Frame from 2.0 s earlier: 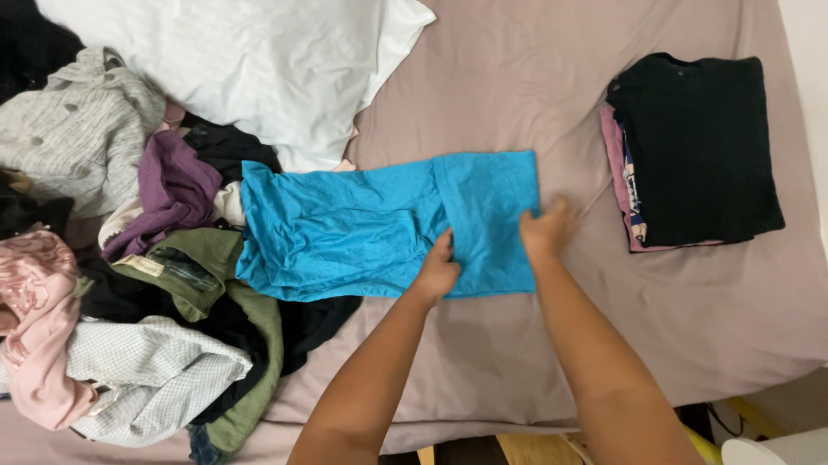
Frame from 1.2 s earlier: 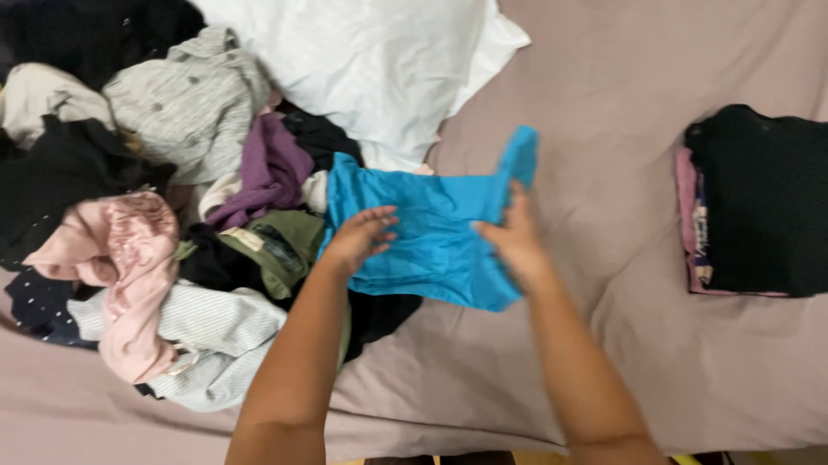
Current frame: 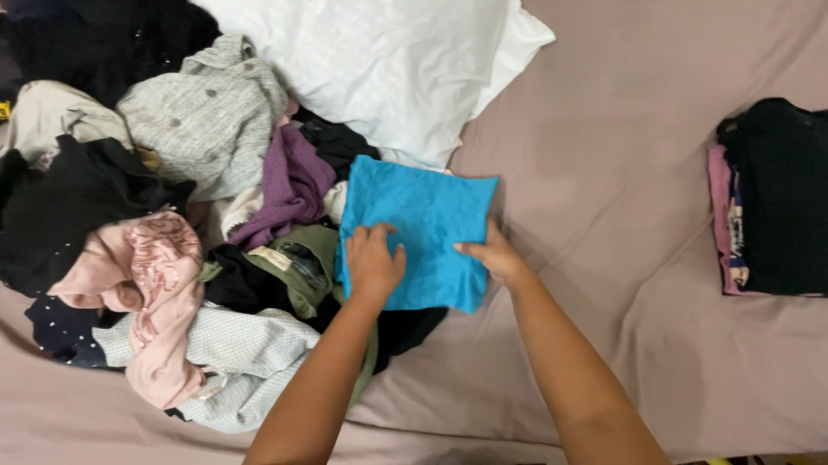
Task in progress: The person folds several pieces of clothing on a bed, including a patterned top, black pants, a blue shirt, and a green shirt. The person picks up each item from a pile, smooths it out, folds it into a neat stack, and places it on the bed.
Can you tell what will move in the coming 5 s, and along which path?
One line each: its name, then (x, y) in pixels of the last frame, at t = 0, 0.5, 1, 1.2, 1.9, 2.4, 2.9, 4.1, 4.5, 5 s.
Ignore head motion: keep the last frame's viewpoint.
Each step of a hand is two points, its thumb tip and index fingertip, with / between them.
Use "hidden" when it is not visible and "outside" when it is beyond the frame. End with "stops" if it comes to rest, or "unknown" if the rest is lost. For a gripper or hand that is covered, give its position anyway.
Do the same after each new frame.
bright blue shirt: (417, 236) (518, 239) (801, 227) outside (735, 227) (730, 224) (749, 232) (767, 189) stops
left hand: (399, 248)/(388, 227) (483, 209)/(515, 221) (779, 206)/(782, 177) outside (715, 214)/(687, 214) (697, 226)/(687, 229) (763, 260)/(717, 241) (637, 292)/(633, 258) (482, 352)/(479, 313) (320, 368)/(314, 330)
right hand: (457, 245)/(462, 216) (576, 303)/(546, 252) outside outside outside (825, 266)/(826, 257) outside (691, 301)/(717, 247) (574, 345)/(575, 300) (411, 371)/(403, 334)

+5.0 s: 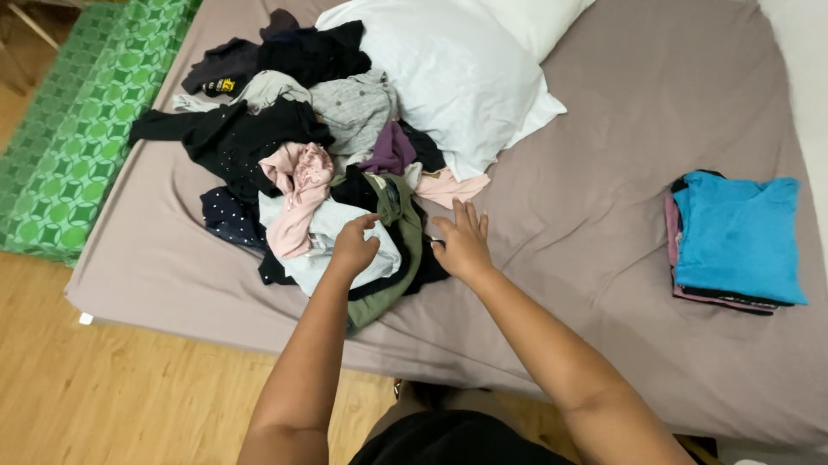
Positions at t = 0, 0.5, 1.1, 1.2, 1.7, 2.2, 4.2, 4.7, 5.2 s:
olive green shirt with plaid hem: (402, 232) (402, 232) (402, 232) (402, 232) (397, 190) (375, 120) (810, 219) (782, 266) (739, 162)
black garment with white label: (427, 265) (427, 265) (427, 265) (427, 265) (427, 265) (423, 217) (483, 309) stops
left hand: (373, 238)/(376, 215) (373, 225)/(374, 203) (361, 215)/(367, 192) (358, 212)/(367, 189) (362, 211)/(372, 187) (408, 193)/(390, 122) (570, 92)/(583, 76) (635, 208)/(649, 207) (518, 178)/(520, 169)
right hand: (435, 246)/(435, 219) (406, 223)/(389, 205) (405, 228)/(393, 205) (403, 229)/(397, 207) (392, 200)/(402, 196) (402, 132)/(404, 122) outside outside (639, 38)/outside

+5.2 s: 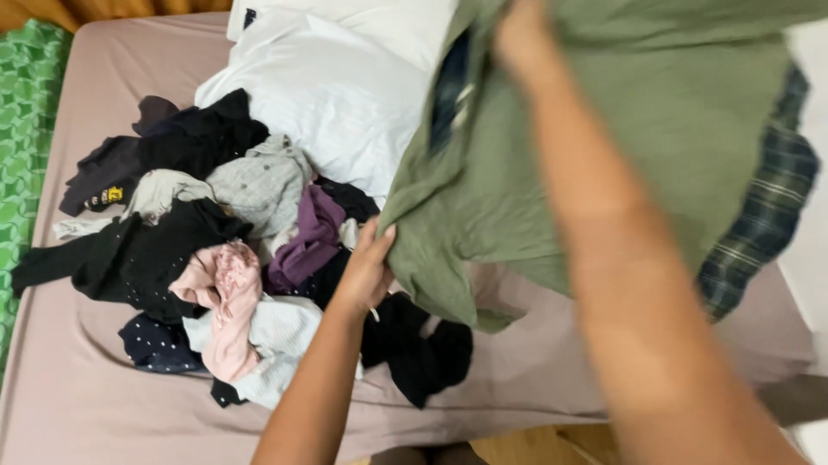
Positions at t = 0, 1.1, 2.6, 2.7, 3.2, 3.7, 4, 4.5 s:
olive green shirt with plaid hem: (595, 161) (417, 234) (528, 249) (528, 241) (498, 267) (501, 260) (511, 240) (505, 235)
left hand: (393, 229)/(398, 213) (350, 304)/(353, 308) (394, 317)/(391, 313) (369, 288)/(371, 287) (360, 344)/(350, 345) (379, 307)/(381, 301) (398, 223)/(385, 211) (386, 267)/(370, 251)
right hand: (476, 40)/outside (484, 306)/(476, 296) (657, 286)/(659, 283) (665, 264)/(668, 266) (624, 319)/(624, 317) (617, 277)/(614, 274) (624, 259)/(625, 257) (610, 277)/(622, 270)

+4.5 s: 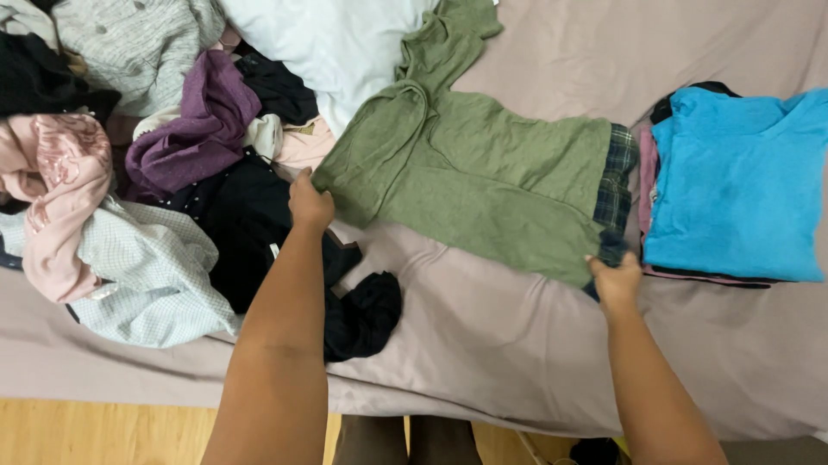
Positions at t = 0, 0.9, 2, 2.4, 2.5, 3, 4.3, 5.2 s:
olive green shirt with plaid hem: (479, 181) (462, 182) (467, 192) (462, 194) (456, 198) (465, 190) (462, 202) (455, 203)
left hand: (326, 193)/(310, 170) (248, 170)/(241, 166) (314, 236)/(305, 212) (318, 209)/(305, 200) (333, 212)/(321, 205) (404, 213)/(414, 213) (373, 204)/(375, 202) (334, 227)/(303, 221)
right hand: (590, 257)/(608, 251) (609, 254)/(623, 254) (402, 242)/(412, 232) (353, 233)/(347, 250) (358, 226)/(347, 237) (439, 245)/(429, 216) (563, 227)/(552, 222) (553, 293)/(539, 276)

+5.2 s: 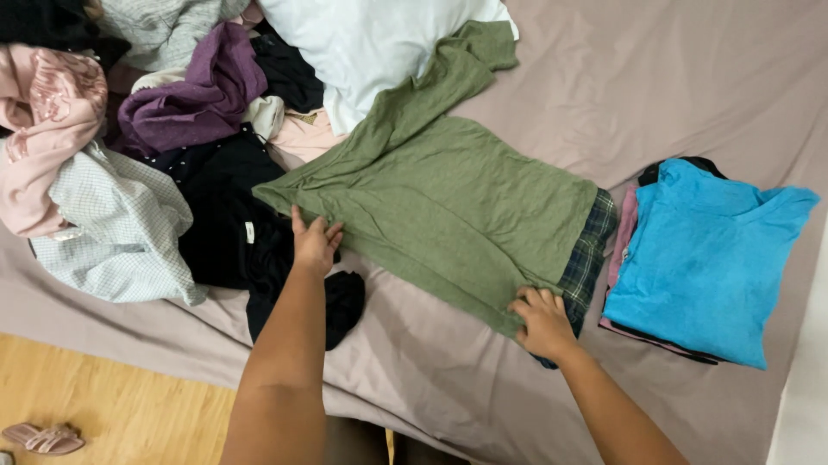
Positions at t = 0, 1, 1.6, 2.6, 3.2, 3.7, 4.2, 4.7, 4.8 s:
olive green shirt with plaid hem: (446, 220) (454, 228) (444, 236) (438, 241) (437, 254) (438, 242) (447, 243) (428, 237) (428, 241)
left hand: (322, 218)/(293, 205) (345, 173)/(331, 149) (420, 118)/(416, 81) (331, 169)/(328, 151) (327, 200)/(325, 191) (335, 199)/(322, 188) (342, 197)/(343, 183) (336, 212)/(343, 206) (334, 209)/(341, 204)
right hand: (522, 327)/(511, 307) (564, 221)/(563, 216) (559, 205)/(571, 175) (579, 262)/(584, 248) (584, 308)/(582, 296) (530, 273)/(525, 263) (397, 166)/(399, 165) (456, 104)/(443, 99) (488, 110)/(479, 101)

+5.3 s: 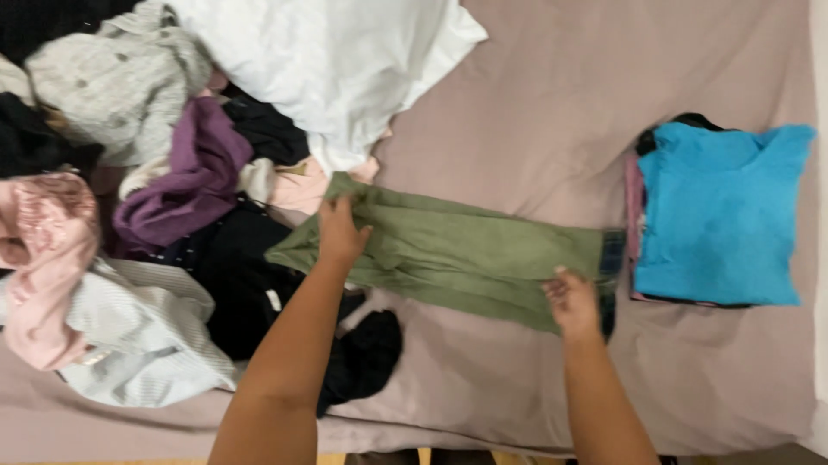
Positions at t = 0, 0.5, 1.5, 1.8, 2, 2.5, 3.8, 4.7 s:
olive green shirt with plaid hem: (453, 254) (474, 252) (473, 252) (471, 254) (474, 251) (489, 215) (452, 221) (458, 228)
left hand: (377, 232)/(358, 205) (440, 261)/(446, 243) (474, 299)/(494, 262) (423, 266)/(428, 241) (351, 220)/(351, 205) (332, 204)/(339, 193) (393, 211)/(396, 203) (409, 251)/(419, 224)
right hand: (557, 270)/(564, 266) (586, 253)/(592, 246) (590, 252)/(584, 245) (591, 240)/(596, 222) (583, 227)/(597, 198) (606, 177)/(623, 143) (575, 189)/(597, 173) (576, 197)/(585, 177)

